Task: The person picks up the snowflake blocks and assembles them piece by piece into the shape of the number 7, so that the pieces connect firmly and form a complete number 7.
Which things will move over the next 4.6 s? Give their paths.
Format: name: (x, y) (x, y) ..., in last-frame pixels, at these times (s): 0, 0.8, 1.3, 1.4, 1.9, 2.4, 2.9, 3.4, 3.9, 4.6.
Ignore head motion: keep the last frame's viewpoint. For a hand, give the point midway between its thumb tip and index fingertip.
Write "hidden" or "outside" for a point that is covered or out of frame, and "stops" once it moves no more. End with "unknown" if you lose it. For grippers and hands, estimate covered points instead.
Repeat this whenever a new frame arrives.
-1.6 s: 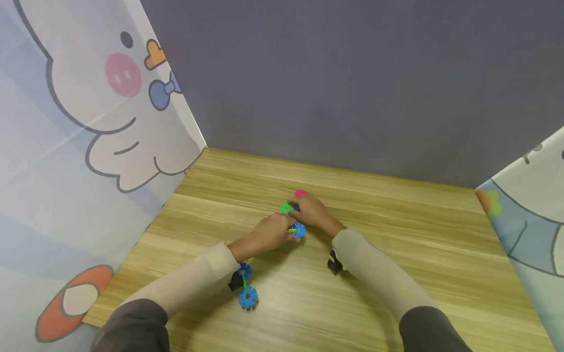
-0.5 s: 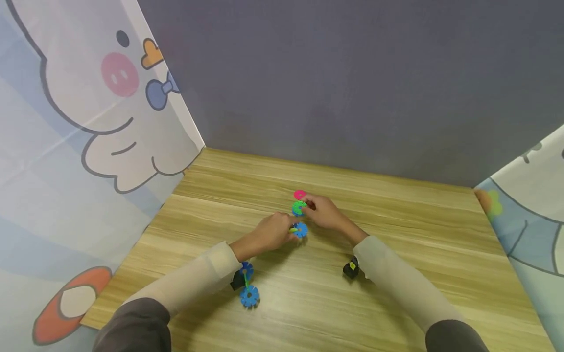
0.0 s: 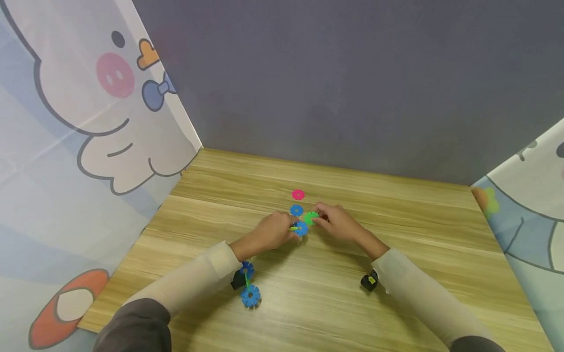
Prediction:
right hand: (312, 221) (315, 226) (313, 227) (313, 227) (313, 226) (312, 231) (308, 215) (299, 212) (295, 211) (305, 209)

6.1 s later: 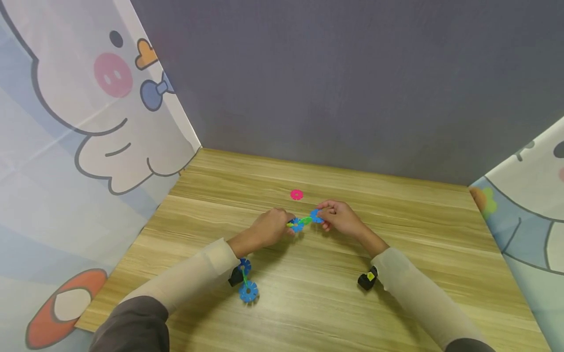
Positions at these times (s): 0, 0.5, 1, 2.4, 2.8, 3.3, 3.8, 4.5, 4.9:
multicolored snowflake block chain: (246, 266) (247, 266) (248, 264) (250, 210) (245, 211) (242, 221) (239, 217) (235, 217) (233, 216)
green snowflake block: (307, 221) (307, 219) (306, 217) (296, 215) (295, 217) (294, 220) (291, 220) (287, 221) (286, 222)
blue snowflake block: (316, 216) (315, 216) (313, 215) (305, 216) (302, 218) (300, 221) (297, 221) (293, 222) (292, 223)
left hand: (292, 236) (294, 232) (295, 228) (301, 219) (302, 221) (302, 226) (298, 224) (293, 226) (292, 227)
right hand: (316, 214) (316, 216) (314, 214) (306, 215) (303, 218) (301, 221) (299, 219) (303, 199) (296, 192)

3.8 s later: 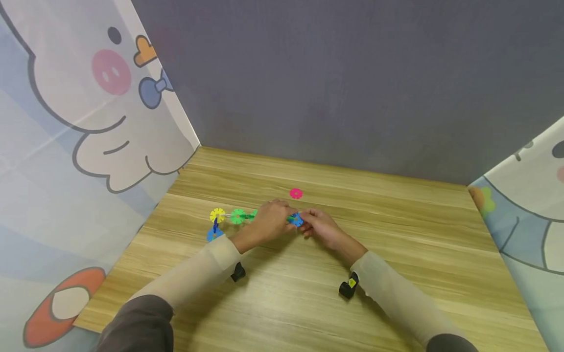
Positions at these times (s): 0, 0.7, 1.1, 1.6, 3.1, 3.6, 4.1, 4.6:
pink snowflake block: (296, 194) (296, 194) (295, 193) (299, 196) (313, 223) stops
right hand: (299, 219) (302, 198) (296, 191) (300, 197) (313, 229) stops

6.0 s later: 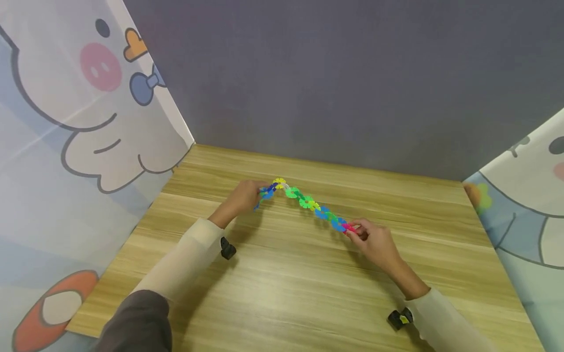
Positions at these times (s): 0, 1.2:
multicolored snowflake block chain: (296, 195) (326, 213)
green snowflake block: (331, 218) (326, 257)
blue snowflake block: (339, 225) (325, 267)
pink snowflake block: (351, 228) (325, 283)
left hand: (265, 191) (306, 192)
right hand: (350, 233) (320, 292)

